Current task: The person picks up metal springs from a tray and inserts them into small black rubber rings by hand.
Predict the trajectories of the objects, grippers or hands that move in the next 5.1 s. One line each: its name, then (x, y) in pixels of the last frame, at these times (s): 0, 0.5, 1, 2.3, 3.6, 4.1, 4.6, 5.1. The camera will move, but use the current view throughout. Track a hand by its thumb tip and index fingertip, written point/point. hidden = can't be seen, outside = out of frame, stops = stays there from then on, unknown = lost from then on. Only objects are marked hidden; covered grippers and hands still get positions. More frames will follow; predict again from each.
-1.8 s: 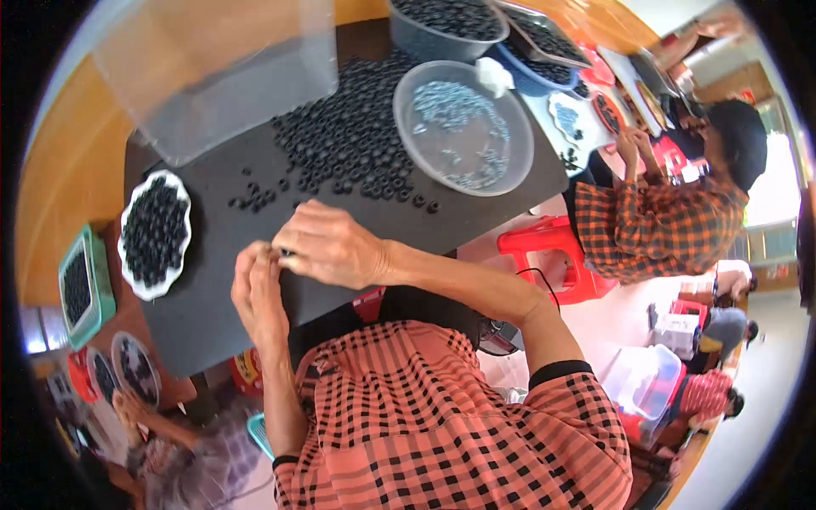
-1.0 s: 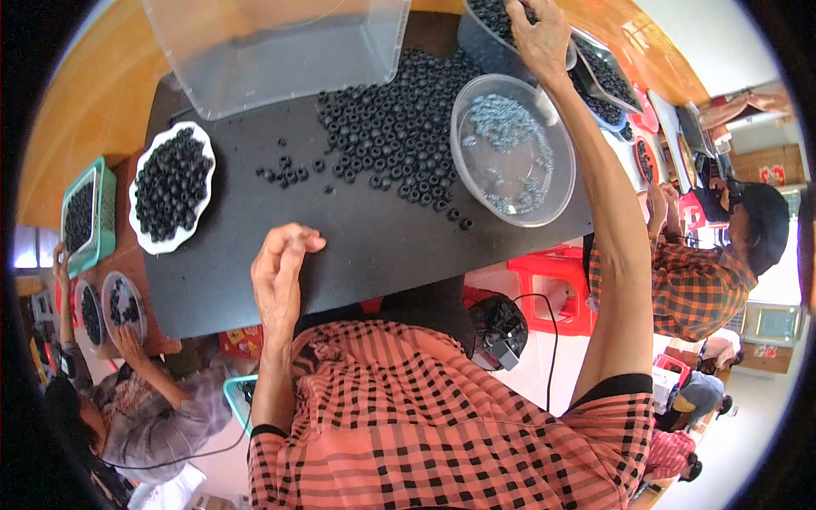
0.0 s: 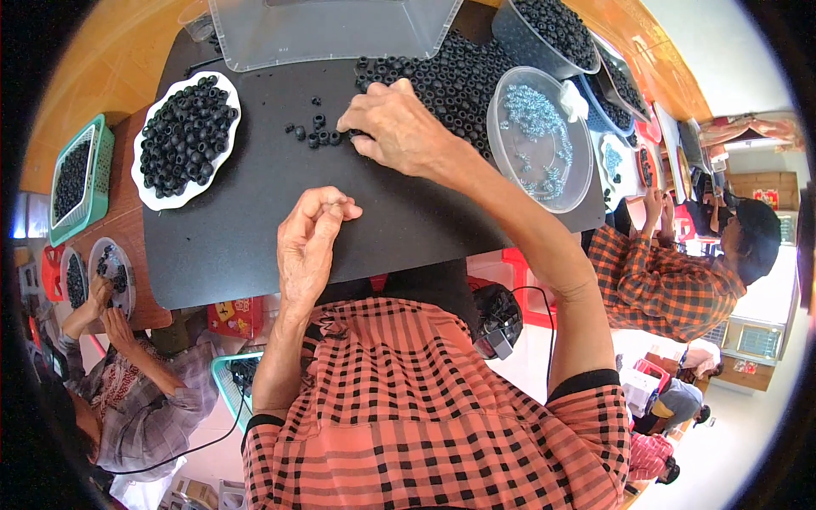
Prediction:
black rubber ring: (349, 134) (338, 176) (343, 185) (337, 195) (344, 197) (340, 180) (335, 181) (339, 186)
small blue metal spring: hidden hidden hidden hidden hidden (405, 232) (394, 219) (384, 207)
left hand: (336, 204)/(346, 201) (318, 180)/(330, 176) (328, 186)/(341, 171) (324, 200)/(335, 185) (333, 202)/(341, 194) (330, 185)/(341, 177) (324, 187)/(336, 177) (331, 193)/(341, 183)
right hand: (362, 138)/(349, 127) (343, 192)/(319, 167) (364, 189)/(357, 169) (542, 133)/(535, 123) (521, 127)/(511, 118) (388, 151)/(372, 145) (392, 226)/(385, 198) (389, 218)/(383, 200)

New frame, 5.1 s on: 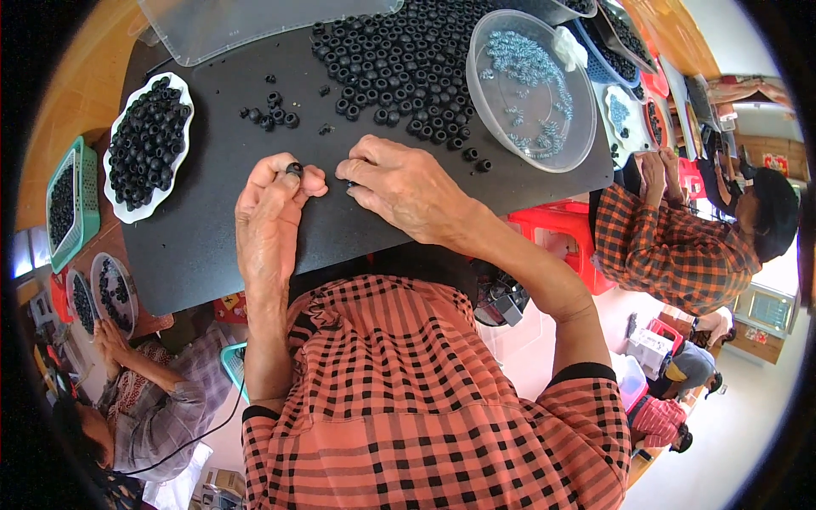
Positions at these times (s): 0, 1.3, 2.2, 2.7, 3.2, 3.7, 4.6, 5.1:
black rubber ring: (294, 170) (306, 182) (299, 178) (298, 177) (305, 175) (305, 177) (304, 172) (296, 167)
small blue metal spring: (351, 184) (301, 178) (298, 178) (297, 178) (304, 174) hidden hidden hidden
small black plug: (325, 129) hidden hidden (304, 155) (309, 167) (305, 170) hidden hidden
right hand: (358, 194)/(349, 175) (320, 177)/(311, 171) (331, 125)/(322, 115) (316, 159)/(306, 149) (320, 167)/(301, 170) (319, 171)/(298, 162) (311, 176)/(289, 157) (301, 177)/(289, 151)

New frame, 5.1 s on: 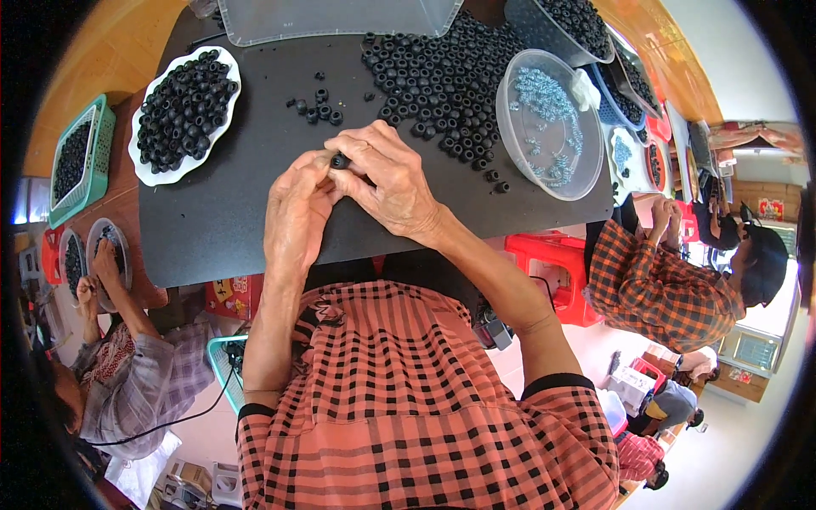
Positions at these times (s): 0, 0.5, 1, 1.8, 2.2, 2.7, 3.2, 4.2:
black rubber ring: (339, 161) (393, 134) hidden hidden hidden hidden hidden hidden
black rubber ring: (321, 96) (321, 96) (321, 96) (321, 96) (321, 96) (342, 95) (344, 138) (338, 160)
left hand: (321, 163)/(337, 156) (313, 160)/(326, 155) (324, 167)/(334, 162) (344, 169)/(358, 168) (344, 170)/(359, 169) (334, 163)/(349, 159) (328, 141)/(339, 130) (336, 166)/(339, 152)
right hand: (341, 171)/(337, 144) (391, 143)/(402, 125) (576, 6)/(575, 8) (387, 69)/(379, 63) (380, 76)/(370, 65) (356, 103)/(341, 87) (355, 149)/(346, 132) (370, 143)/(374, 133)

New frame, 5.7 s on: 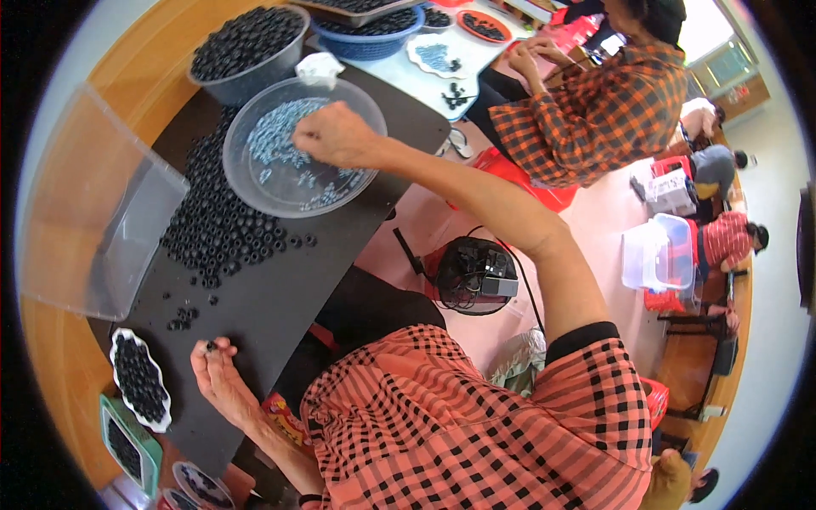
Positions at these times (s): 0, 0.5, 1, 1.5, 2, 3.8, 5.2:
black rubber ring: (210, 346) (213, 347) (214, 347) (220, 342) stops
left hand: (209, 352)/(205, 342) (213, 351)/(208, 343) (214, 352)/(210, 343) (219, 349)/(216, 339) (220, 349)/(217, 339) (229, 346)/(225, 336) (225, 352)/(221, 341)
right hand: (302, 135)/(305, 132) (322, 124)/(315, 119) (319, 145)/(308, 142) (322, 124)/(316, 119) (336, 144)/(328, 140) (228, 336)/(217, 339) (220, 334)/(213, 335)

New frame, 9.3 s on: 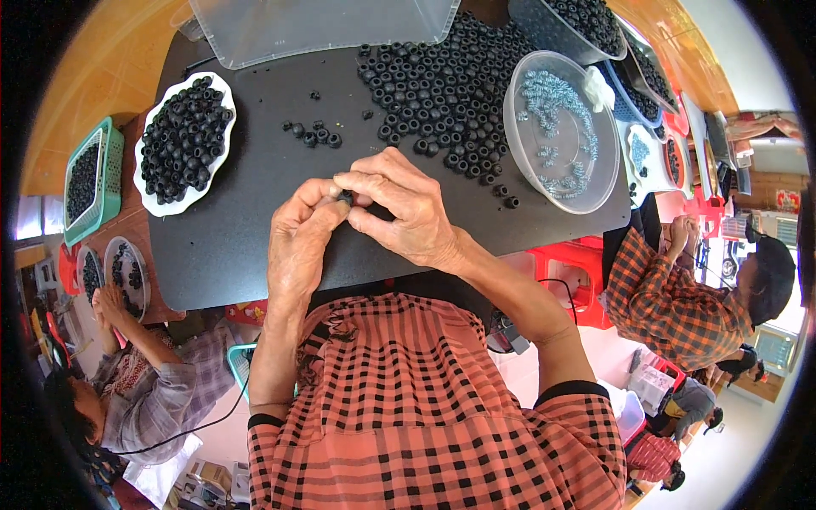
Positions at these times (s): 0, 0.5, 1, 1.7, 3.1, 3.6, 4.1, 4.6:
left hand: (339, 202)/(344, 193) (336, 202)/(345, 195) (332, 198)/(342, 190) (334, 194)/(355, 189) (329, 195)/(338, 194) (308, 202)/(318, 199) (292, 209)/(305, 207) (300, 209)/(311, 212)
right hand: (354, 206)/(341, 180) (349, 207)/(338, 181) (347, 210)/(337, 177) (353, 200)/(345, 178) (344, 205)/(332, 175) (339, 213)/(342, 197) (564, 4)/outside outside

